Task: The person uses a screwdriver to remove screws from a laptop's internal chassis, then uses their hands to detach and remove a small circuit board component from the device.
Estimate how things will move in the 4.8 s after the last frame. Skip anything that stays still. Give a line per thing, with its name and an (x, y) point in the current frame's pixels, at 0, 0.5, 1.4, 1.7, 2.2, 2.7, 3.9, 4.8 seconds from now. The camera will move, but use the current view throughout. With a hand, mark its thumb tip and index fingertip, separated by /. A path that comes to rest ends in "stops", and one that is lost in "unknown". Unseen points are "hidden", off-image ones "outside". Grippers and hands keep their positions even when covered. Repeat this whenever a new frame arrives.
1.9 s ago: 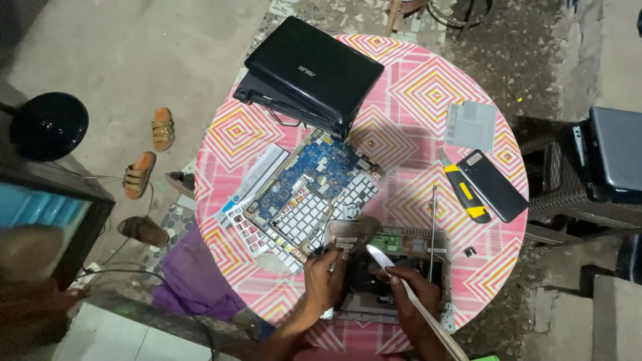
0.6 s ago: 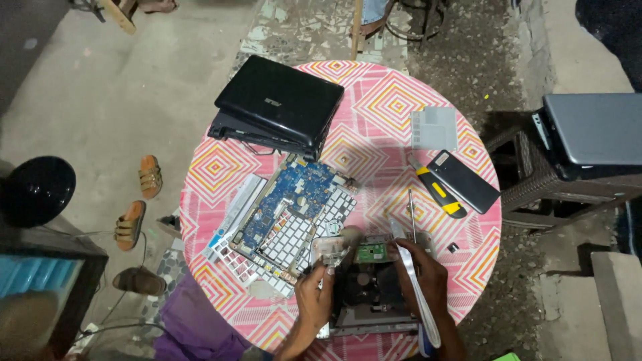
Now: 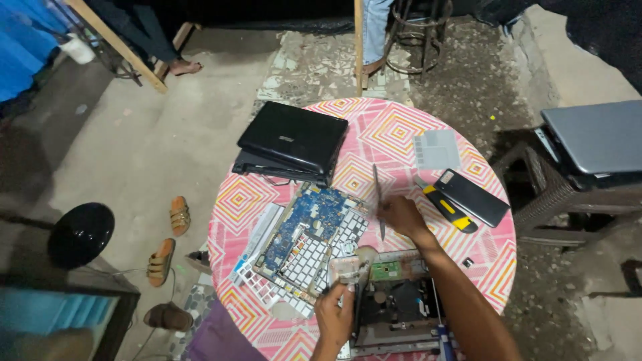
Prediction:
black-handled brush: (361, 279) (359, 281) (463, 266) (496, 280) (476, 276) stops
left hand: (347, 287)/(350, 297) (346, 288)/(347, 303) (362, 294)/(355, 302) (368, 290)/(357, 301) (346, 306)/(344, 296) (360, 318)/(357, 304) (371, 300)/(366, 300) (300, 291)/(297, 289)
right hand: (376, 213)/(384, 218) (372, 286)/(366, 267) (465, 283)/(473, 262) (497, 293)/(502, 271) (487, 293)/(489, 295) (459, 317)/(458, 317) (461, 315)/(459, 317) (464, 313)/(464, 315)

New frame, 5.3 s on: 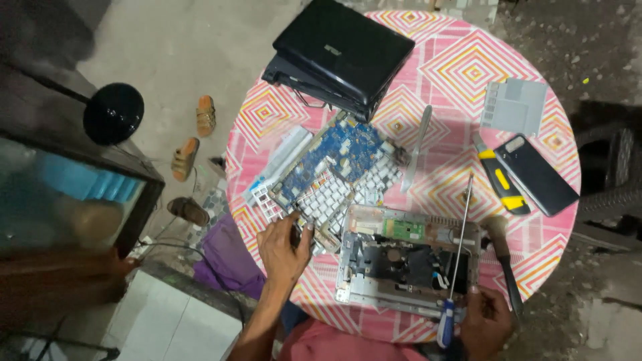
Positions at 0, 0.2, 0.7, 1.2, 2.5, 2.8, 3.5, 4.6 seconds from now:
left hand: (309, 227)/(300, 214) (305, 224)/(305, 217) (299, 221)/(297, 214) (300, 221)/(296, 211) (315, 244)/(315, 240) (346, 274)/(331, 275) (350, 275)/(347, 276) (387, 281)/(380, 289)
right hand: (476, 290)/(475, 292) (472, 288)/(474, 287) (473, 287)/(474, 286) (472, 287)/(474, 286) (475, 294)/(471, 297) (467, 290)/(467, 287) (449, 269)/(453, 268) (427, 283)/(424, 272)

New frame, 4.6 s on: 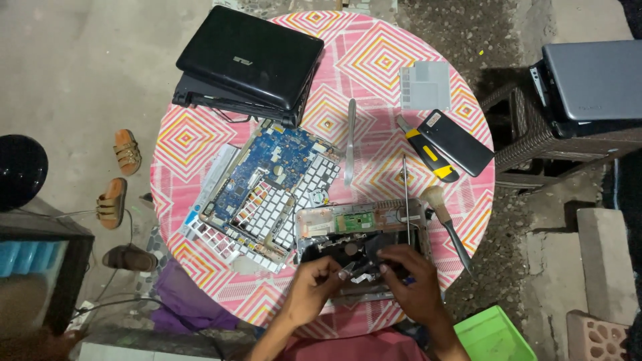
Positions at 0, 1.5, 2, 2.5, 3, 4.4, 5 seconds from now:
small narrow circuit board with ribbon cables: (359, 268) (355, 241) (351, 239) (356, 240) (354, 235) (350, 212) (351, 212)
left hand: (346, 274)/(342, 284) (334, 253)/(335, 248) (333, 234)/(333, 230) (347, 245)/(349, 234) (351, 250)/(348, 239) (320, 236)/(320, 215) (334, 246)/(330, 219)
right hand: (383, 265)/(378, 256) (378, 253)/(378, 243) (371, 251)/(374, 245) (370, 265)/(375, 262) (356, 272)/(357, 270) (375, 209)/(373, 210) (376, 212)/(374, 207)

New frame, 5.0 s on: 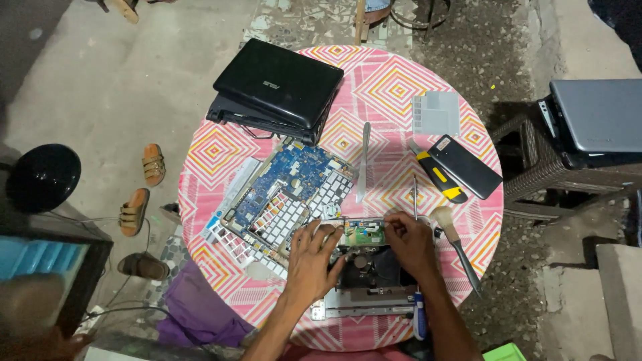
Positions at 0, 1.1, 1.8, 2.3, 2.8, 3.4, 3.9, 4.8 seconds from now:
left hand: (345, 255)/(343, 229) (357, 262)/(346, 231) (363, 259)/(355, 228) (370, 259)/(364, 227) stops
right hand: (387, 226)/(385, 222) (383, 226)/(383, 222) (393, 237)/(390, 224) stops

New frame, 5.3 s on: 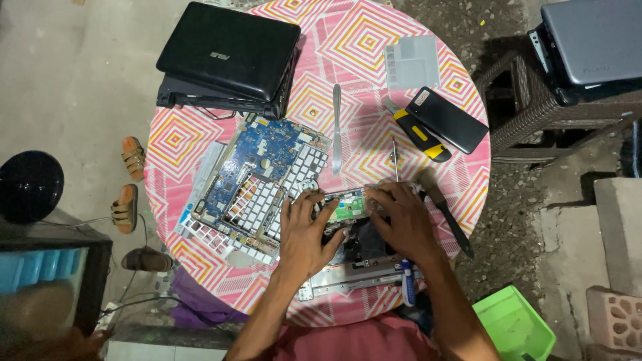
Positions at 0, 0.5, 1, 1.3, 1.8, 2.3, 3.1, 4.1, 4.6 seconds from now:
small narrow circuit board with ribbon cables: (347, 196) (337, 199) (330, 203) (333, 201) (323, 200) (328, 199) (347, 192) (339, 231) (333, 250)
left hand: (345, 231)/(337, 202) (300, 253)/(299, 246) (304, 269)/(306, 271) (303, 268)/(304, 273) (302, 269)/(302, 273) (305, 267)/(308, 268) (309, 270)/(313, 269) (303, 273)/(306, 272) (309, 268)/(310, 267)
right hand: (369, 210)/(362, 191) (349, 212)/(346, 200) (333, 206)/(332, 194) (335, 206)/(336, 196) (322, 205)/(319, 197) (330, 203)/(328, 199) (354, 196)/(350, 185) (334, 217)/(332, 213) (337, 228)/(339, 222)

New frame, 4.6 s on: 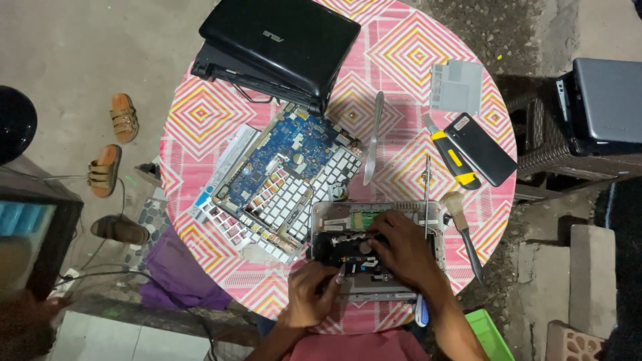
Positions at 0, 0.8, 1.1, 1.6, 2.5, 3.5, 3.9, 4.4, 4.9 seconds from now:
left hand: (340, 276)/(338, 274) (340, 275)/(338, 274) (340, 273)/(339, 275) (340, 272)/(339, 275) (341, 271)/(340, 273) (350, 241)/(350, 225) (360, 217)/(354, 200) (358, 218)/(357, 205) (363, 223)/(359, 207)
right hand: (369, 239)/(371, 232) (369, 229)/(369, 226) (380, 212)/(379, 208) (382, 214)/(383, 212) (378, 209)/(378, 202) (404, 213)/(403, 205) (402, 213)/(398, 207) stops

